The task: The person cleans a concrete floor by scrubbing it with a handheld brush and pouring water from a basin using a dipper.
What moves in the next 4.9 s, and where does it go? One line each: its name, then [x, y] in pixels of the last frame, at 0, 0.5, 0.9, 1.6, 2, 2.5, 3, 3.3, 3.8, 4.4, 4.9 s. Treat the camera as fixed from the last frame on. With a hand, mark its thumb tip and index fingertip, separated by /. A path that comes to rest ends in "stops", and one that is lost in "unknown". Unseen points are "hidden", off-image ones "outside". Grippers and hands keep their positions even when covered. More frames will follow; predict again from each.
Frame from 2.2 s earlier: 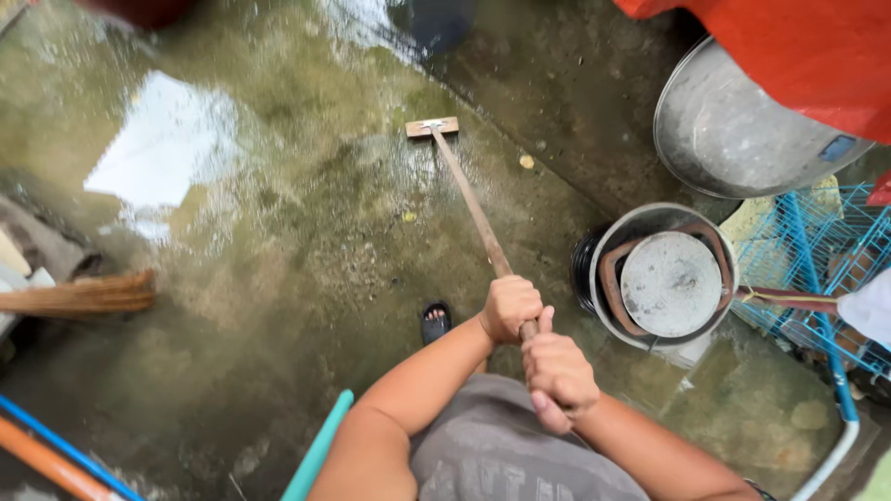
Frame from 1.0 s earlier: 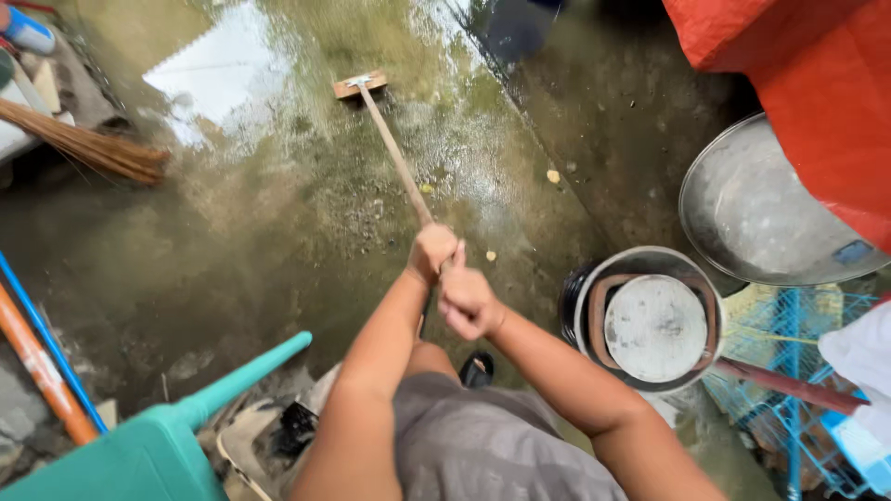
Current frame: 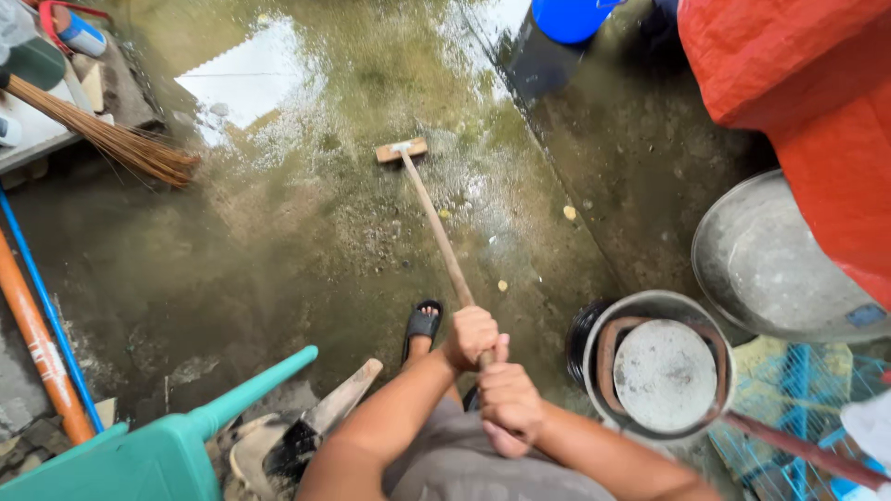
long-handled wooden scrub brush: [434, 223] [444, 214] [444, 187] [396, 74] outside outside outside outside outside outside outside
left hand: [501, 327]/[482, 340] [526, 337]/[509, 344] [516, 282]/[500, 289] [465, 176]/[451, 184] [463, 64]/[450, 66] [425, 47]/[410, 54] outside [511, 15]/[497, 24] [519, 39]/[507, 39] outside outside
right hand: [491, 423]/[496, 418] [525, 424]/[524, 423] [501, 326]/[503, 334] [445, 213]/[449, 217] [434, 40]/[433, 53] [396, 37]/[399, 39] outside outside outside outside outside

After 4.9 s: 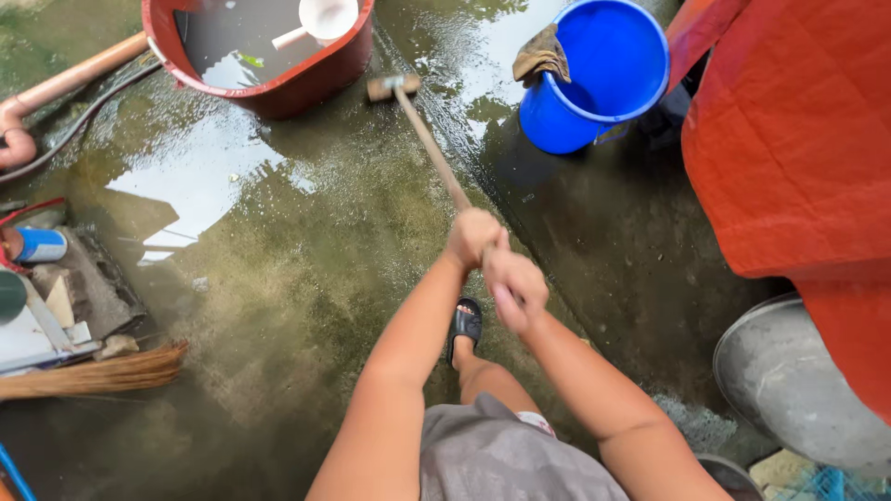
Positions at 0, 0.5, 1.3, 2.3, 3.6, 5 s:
long-handled wooden scrub brush: [433, 150] [404, 285] [417, 276] [430, 201] [526, 405] [694, 360]
left hand: [502, 225]/[487, 230] [501, 376]/[481, 382] [509, 347]/[493, 357] [498, 291]/[487, 295] outside [711, 455]/[699, 447]
right hand: [493, 284]/[494, 287] [501, 486]/[505, 492] [506, 443]/[504, 447] [481, 356]/[481, 359] outside outside

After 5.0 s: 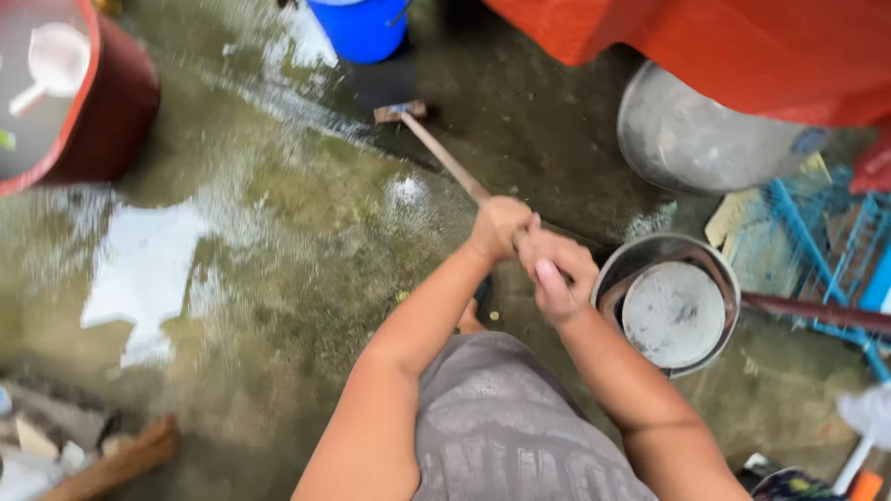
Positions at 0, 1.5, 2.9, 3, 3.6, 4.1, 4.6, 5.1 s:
long-handled wooden scrub brush: [447, 160] [470, 170] [379, 86] [361, 126] [458, 171] [507, 135] [440, 186] [517, 157]
left hand: [540, 233]/[527, 232] [501, 279]/[487, 278] [405, 215]/[392, 212] [376, 260]/[361, 255] [395, 288]/[382, 278] [440, 239]/[439, 232] [352, 274]/[341, 263] [438, 233]/[434, 223]
right hand: [540, 264]/[533, 273] [470, 324]/[471, 331] [329, 226]/[328, 227] [291, 274]/[286, 273] [327, 285]/[328, 283] [403, 218]/[398, 220] [270, 257]/[272, 256] [384, 206]/[380, 213]

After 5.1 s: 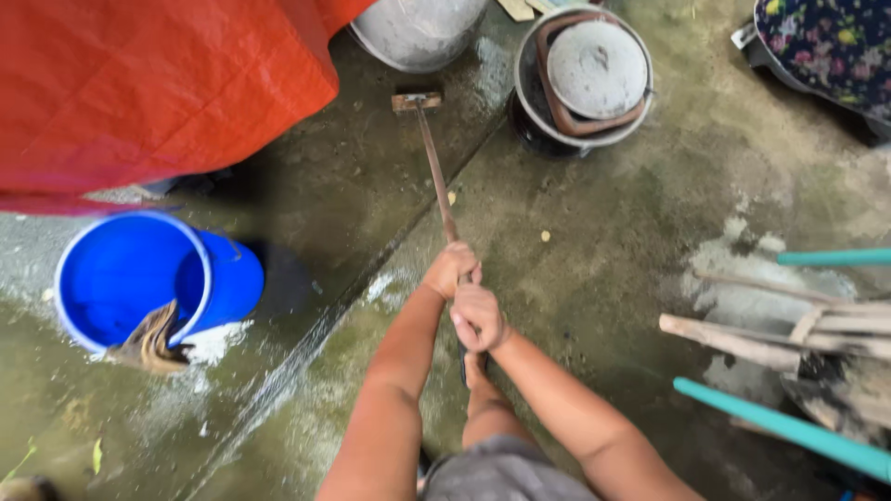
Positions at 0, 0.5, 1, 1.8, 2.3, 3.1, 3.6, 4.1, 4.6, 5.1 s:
long-handled wooden scrub brush: [436, 170] [377, 355] [342, 192] [325, 367] [272, 218] outside outside outside outside outside
left hand: [478, 269]/[467, 270] [467, 443]/[449, 459] [423, 284]/[415, 290] [445, 441]/[427, 460] [370, 275]/[364, 287] outside outside outside outside outside
right hand: [457, 315]/[462, 320] outside [404, 339]/[401, 338] outside [356, 346]/[358, 347] outside outside outside outside outside

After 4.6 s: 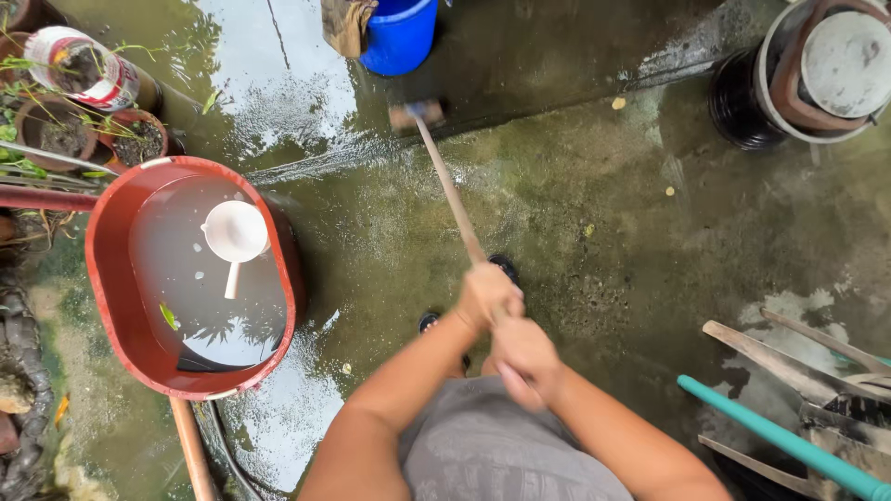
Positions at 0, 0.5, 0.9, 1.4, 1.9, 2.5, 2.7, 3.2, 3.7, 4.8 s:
long-handled wooden scrub brush: [447, 184] [486, 186] [478, 154] [431, 152] [379, 154] [338, 153] [345, 178] [319, 64] [271, 47] [378, 71]
left hand: [515, 303]/[505, 303] [545, 286]/[528, 293] [519, 274]/[508, 274] [495, 285]/[488, 282] [475, 262]/[466, 259] [429, 247]/[420, 254] [456, 249]/[443, 265] [439, 139]/[428, 147] [390, 97]/[387, 112] [489, 81]/[487, 93]
right hand: [501, 363]/[504, 361] [549, 360]/[553, 371] [509, 316]/[509, 316] [477, 333]/[477, 332] [451, 313]/[449, 314] [411, 315]/[408, 310] [450, 318]/[455, 318] [435, 152]/[437, 150] [414, 103]/[417, 103] [550, 91]/[549, 93]

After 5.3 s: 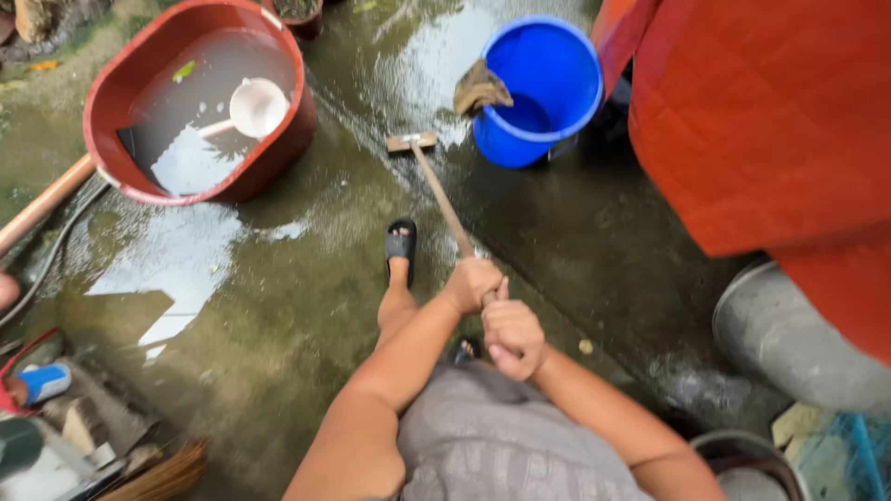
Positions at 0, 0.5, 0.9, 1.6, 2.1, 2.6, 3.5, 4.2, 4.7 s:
long-handled wooden scrub brush: [440, 196] [409, 42] outside [350, 108] outside outside [393, 26] outside outside
left hand: [504, 286]/[492, 288] [468, 139]/[454, 144] [416, 47]/[404, 51] [392, 224]/[375, 226] [415, 103]/[396, 103] outside [402, 148]/[380, 143] outside [380, 95]/[362, 96]
right hand: [494, 346]/[494, 346] [449, 155]/[449, 157] [384, 50]/[385, 51] [318, 249]/[320, 250] [363, 95]/[364, 97] outside [326, 131]/[328, 129] outside [307, 76]/[308, 79]

